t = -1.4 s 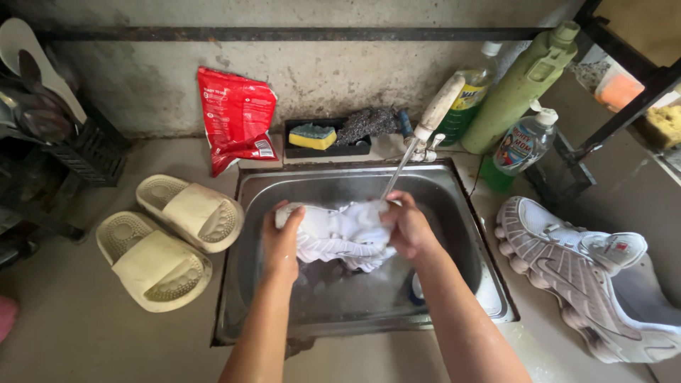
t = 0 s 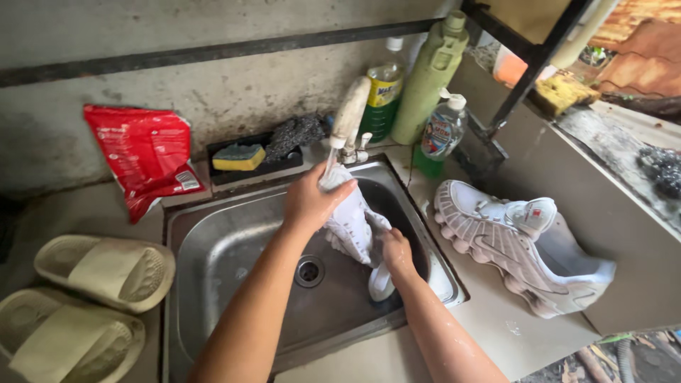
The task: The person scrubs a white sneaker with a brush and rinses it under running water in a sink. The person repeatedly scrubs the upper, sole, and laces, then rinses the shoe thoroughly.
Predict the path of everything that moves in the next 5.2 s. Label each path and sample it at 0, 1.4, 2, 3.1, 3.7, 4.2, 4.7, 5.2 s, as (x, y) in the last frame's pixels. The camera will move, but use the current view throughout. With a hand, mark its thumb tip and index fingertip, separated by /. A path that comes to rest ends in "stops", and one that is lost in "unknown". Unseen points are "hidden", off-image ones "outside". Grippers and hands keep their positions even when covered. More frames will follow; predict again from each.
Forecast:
white sneaker: (349, 216) (240, 264) (291, 252) (283, 241) (256, 250) (301, 242) (301, 237) (292, 233)
blue and white scrub brush: (381, 281) (340, 291) stops
left hand: (351, 186)/(334, 164) (184, 312)/(167, 279) (253, 299)/(229, 270) (250, 292)/(260, 283) (226, 283)/(256, 277) (255, 265)/(272, 249) (292, 242)/(262, 220) (284, 243)/(251, 223)
right hand: (385, 233)/(380, 230) (314, 216)/(287, 224) (352, 211)/(315, 209) (300, 201)/(302, 199) (289, 256)/(276, 231) (284, 206)/(300, 207) (320, 236)/(311, 218) (321, 251)/(309, 237)

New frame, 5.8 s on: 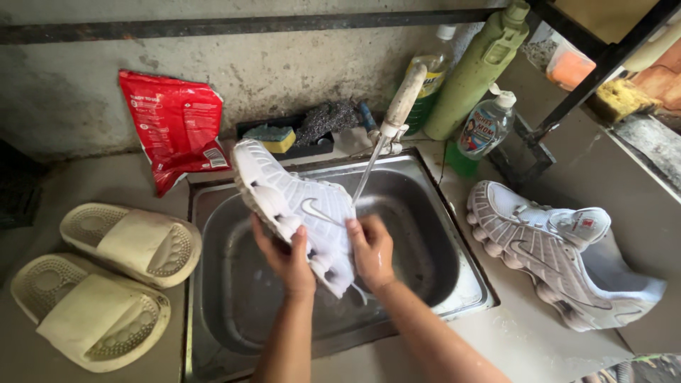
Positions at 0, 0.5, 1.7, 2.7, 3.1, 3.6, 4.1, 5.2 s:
white sneaker: (301, 216) (281, 214) (308, 196) (411, 226) (305, 230) (320, 235) (323, 214) (349, 213)
left hand: (302, 231)/(257, 215) (295, 230)/(241, 238) (320, 215)/(259, 210) (332, 199)/(342, 209) (259, 226)/(247, 205) (262, 273)/(270, 262) (285, 276)/(267, 236) (311, 254)/(315, 240)
right hand: (346, 224)/(351, 227) (359, 207)/(341, 210) (357, 240)/(362, 216) (457, 260)/(488, 205) (372, 232)/(374, 211) (364, 206)/(370, 178) (379, 189)/(376, 188) (351, 220)/(344, 211)

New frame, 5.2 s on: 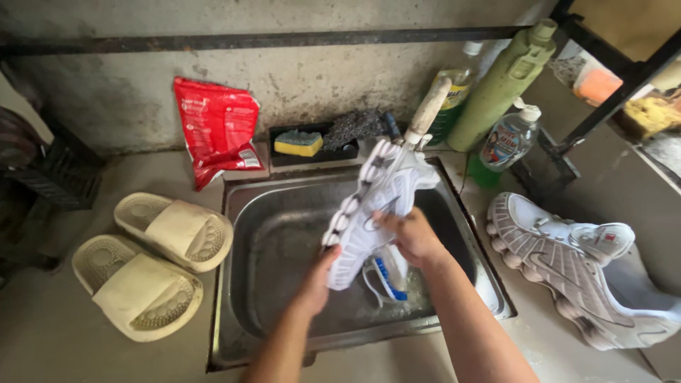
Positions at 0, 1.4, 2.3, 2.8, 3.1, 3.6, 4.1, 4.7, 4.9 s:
white sneaker: (375, 211) (330, 223) (297, 247) (332, 233) (343, 243) (357, 212) (349, 203) (396, 236) (387, 225)
left hand: (336, 248)/(340, 236) (273, 241)/(286, 249) (269, 232)/(259, 223) (292, 214)/(294, 219) (307, 219)/(312, 223) (321, 226)/(327, 215) (335, 193)/(302, 171) (316, 217)/(338, 204) (355, 217)/(374, 212)
right hand: (377, 217)/(370, 208) (374, 160)/(350, 170) (365, 222)/(370, 214) (366, 262)/(365, 221) (356, 257)/(352, 233) (377, 177)/(377, 173) (417, 192)/(400, 196) (435, 238)/(474, 210) (416, 253)/(433, 211)

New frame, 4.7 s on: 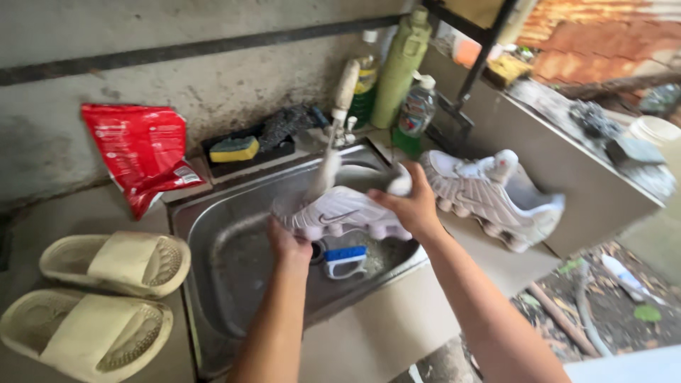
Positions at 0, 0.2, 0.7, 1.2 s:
white sneaker: (343, 211) (332, 203) (361, 201) (407, 188)
left hand: (268, 217)/(285, 201) (303, 209)/(319, 201) (296, 190)/(325, 171) (344, 162)/(364, 162)
right hand: (372, 198)/(396, 169) (359, 210)/(363, 170) (403, 223)/(430, 159) (444, 232)/(467, 188)

